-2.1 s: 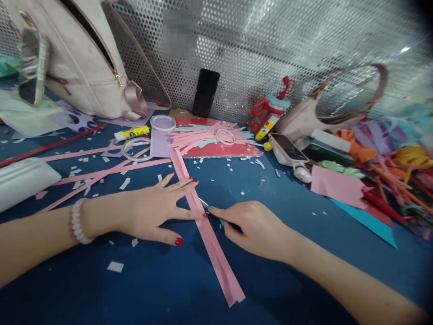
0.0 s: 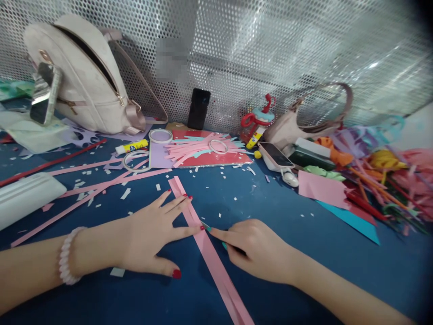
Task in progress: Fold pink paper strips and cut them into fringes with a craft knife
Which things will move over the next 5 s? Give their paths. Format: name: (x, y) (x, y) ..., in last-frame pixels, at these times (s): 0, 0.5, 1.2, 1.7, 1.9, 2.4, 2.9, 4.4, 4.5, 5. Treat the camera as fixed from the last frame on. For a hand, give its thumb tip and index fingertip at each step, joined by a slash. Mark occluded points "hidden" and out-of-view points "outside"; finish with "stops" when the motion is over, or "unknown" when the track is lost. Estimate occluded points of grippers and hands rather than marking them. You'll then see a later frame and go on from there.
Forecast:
green craft knife: (227, 242) (225, 237) (221, 225) (219, 220) (217, 216) (206, 199) (194, 184) (214, 190) stops
long pink paper strip: (209, 255) (209, 256) (208, 254) (206, 250) (206, 249) (205, 248) (205, 248) (203, 243) stops
long pink paper strip: (214, 254) (214, 254) (212, 251) (210, 247) (210, 246) (209, 245) (210, 245) (207, 142) (206, 138) (204, 143)
thin white tape ring: (218, 145) (218, 145) (218, 145) (218, 145) (218, 145) (218, 145) (218, 145) (218, 145) (218, 145) (230, 140)
left hand: (177, 277)/(202, 228) (182, 276)/(200, 229) (180, 275)/(199, 228) (175, 243)/(194, 205) (173, 241)/(193, 210) (173, 240)/(190, 211) (173, 241)/(192, 211) (194, 151)/(192, 153) (195, 144)/(192, 143) (187, 148)/(184, 145)
right hand: (230, 242)/(207, 232) (225, 233)/(203, 225) (221, 224)/(201, 217) (217, 219)/(196, 213) (216, 216)/(195, 210) (204, 201)/(187, 196) (193, 186)/(181, 181) (233, 137)/(224, 136) (229, 133)/(224, 129) (232, 144)/(230, 145)

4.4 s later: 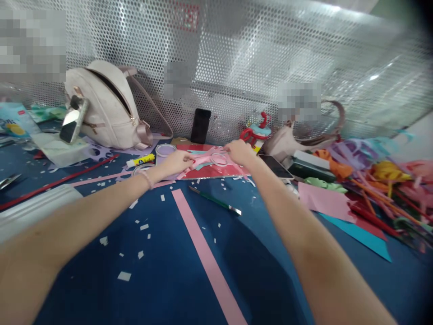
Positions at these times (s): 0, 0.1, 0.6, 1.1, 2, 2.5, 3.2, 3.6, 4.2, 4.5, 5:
green craft knife: (215, 200) (215, 200) (215, 200) (215, 200) (217, 200) (235, 189) (244, 201) stops
long pink paper strip: (204, 253) (204, 253) (204, 253) (204, 253) (203, 264) (204, 261) (223, 230) (270, 253) (245, 258) (193, 257) (193, 257)
thin white tape ring: (219, 160) (219, 160) (229, 154) (233, 142) (216, 156) stops
left hand: (196, 165)/(194, 166) (196, 158)/(194, 158) (189, 162)/(187, 159) (189, 163)/(186, 160) (187, 242)/(188, 237) (187, 242)/(190, 249) (209, 214)/(219, 214) (184, 260)/(180, 262) (180, 246)/(180, 254) (177, 246)/(174, 254) (167, 282)/(177, 264)
right hand: (231, 151)/(223, 151) (227, 148)/(223, 144) (232, 158)/(229, 158) (234, 152)/(231, 150) (227, 209)/(222, 201) (231, 210)/(231, 208) (214, 257)/(214, 259) (214, 262)/(213, 267) (199, 248)/(204, 259) (199, 247)/(207, 257) (200, 244)/(208, 255)

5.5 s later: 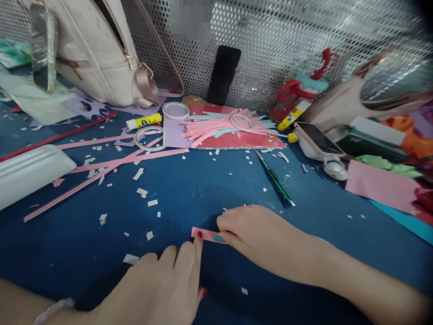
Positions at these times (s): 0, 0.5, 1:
left hand: (179, 277)/(195, 247) (192, 227)/(190, 233) (184, 233)/(192, 240)
right hand: (220, 232)/(232, 246) (223, 233)/(224, 241) (223, 234)/(228, 240)

